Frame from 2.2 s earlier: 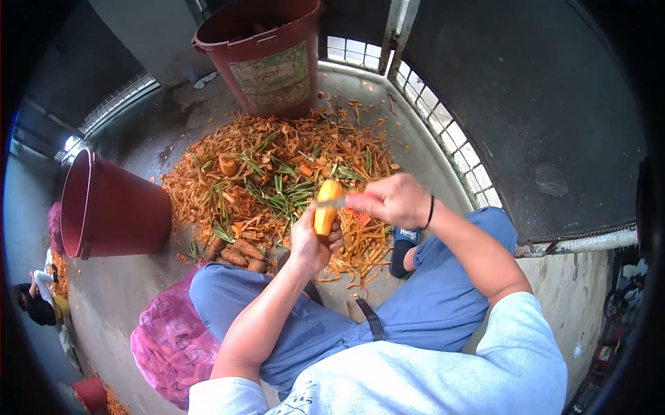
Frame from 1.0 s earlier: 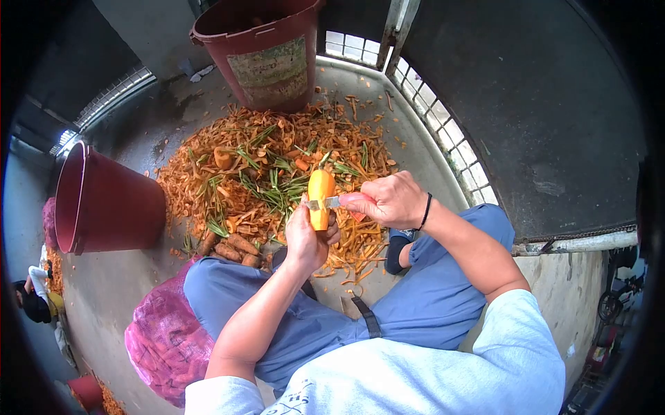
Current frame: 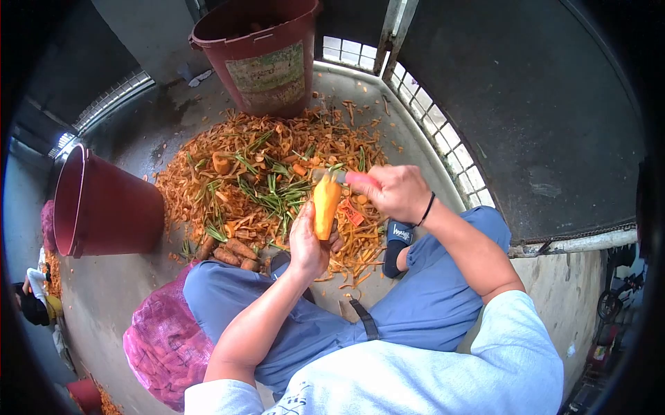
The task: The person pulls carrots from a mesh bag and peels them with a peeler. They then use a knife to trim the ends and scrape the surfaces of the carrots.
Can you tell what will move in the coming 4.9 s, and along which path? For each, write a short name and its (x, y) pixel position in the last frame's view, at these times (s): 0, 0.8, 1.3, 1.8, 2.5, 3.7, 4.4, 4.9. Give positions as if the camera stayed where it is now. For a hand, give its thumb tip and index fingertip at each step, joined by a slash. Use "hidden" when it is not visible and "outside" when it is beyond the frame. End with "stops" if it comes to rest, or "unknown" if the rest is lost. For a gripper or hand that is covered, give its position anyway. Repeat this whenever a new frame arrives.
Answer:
red-handled knife: (350, 178) (356, 178) (346, 204) (345, 204) (363, 146) (361, 175) (360, 192) (366, 180)
left hand: (305, 203)/(326, 205) (347, 219)/(335, 194) (337, 212)/(332, 204) (336, 211)/(333, 203) (330, 206)/(324, 195) (340, 221)/(336, 207) (340, 220)/(335, 202) (342, 227)/(339, 211)
right hand: (353, 192)/(373, 190) (350, 192)/(342, 186) (353, 211)/(353, 209) (355, 212)/(369, 212) (366, 156)/(381, 164) (366, 184)/(385, 178) (365, 200)/(383, 195) (369, 186)/(393, 182)

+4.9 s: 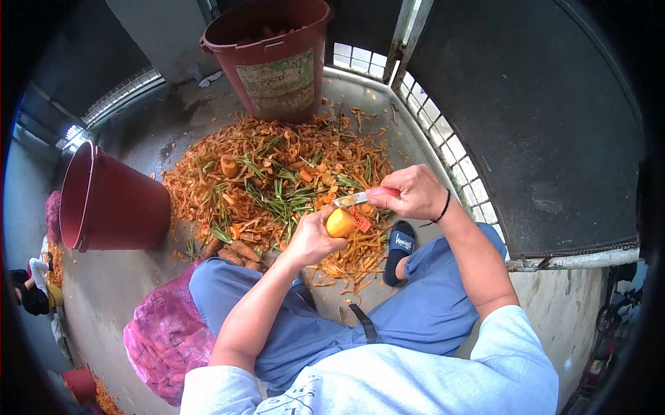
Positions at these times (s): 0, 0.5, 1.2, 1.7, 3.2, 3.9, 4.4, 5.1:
peeled carrot: (339, 223) (333, 216) (333, 210) (340, 216) (329, 202) (335, 209) (335, 210) (342, 214)
red-handled knife: (369, 195) (364, 209) (369, 187) (385, 152) (361, 187) (363, 183) (365, 196) (374, 186)
left hand: (344, 239)/(342, 223) (338, 233)/(331, 217) (340, 226)/(327, 199) (358, 231)/(335, 206) (345, 215)/(329, 199) (345, 224)/(328, 205) (340, 224)/(324, 204) (348, 228)/(332, 201)
right hand: (372, 201)/(395, 198) (367, 214)/(388, 212) (370, 194)/(382, 192) (371, 163)/(383, 158) (362, 198)/(378, 191) (360, 197)/(385, 193) (359, 209)/(385, 203) (358, 208)/(356, 192)

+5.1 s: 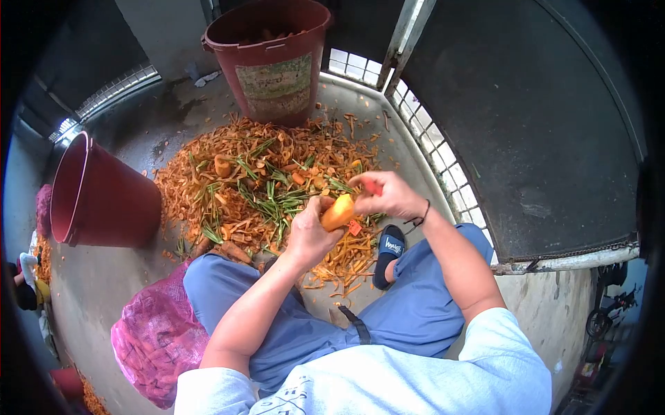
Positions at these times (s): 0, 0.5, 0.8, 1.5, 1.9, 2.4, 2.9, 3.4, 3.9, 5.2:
peeled carrot: (338, 213) (336, 219) (334, 220) (336, 220) (340, 224) (323, 215) (318, 209) (351, 214) (381, 252) (317, 115)
red-handled knife: (370, 186) (366, 187) (363, 186) (361, 186) (383, 166) (334, 215) (356, 197) (419, 162) (413, 257) (440, 201)
left hand: (343, 226)/(328, 201) (329, 201)/(329, 209) (322, 199)/(344, 208) (324, 197)/(343, 203) (327, 198)/(349, 206) (307, 196)/(331, 198) (297, 195)/(320, 194) (349, 198)/(367, 208) (394, 224)/(402, 237) (316, 117)/(318, 114)
right hand: (355, 207)/(352, 192) (352, 214)/(343, 198) (354, 213)/(337, 194) (341, 215)/(349, 175) (371, 173)/(375, 165) (333, 236)/(338, 208) (341, 221)/(346, 204) (400, 170)/(404, 184) (418, 276)/(406, 256) (432, 211)/(447, 213)

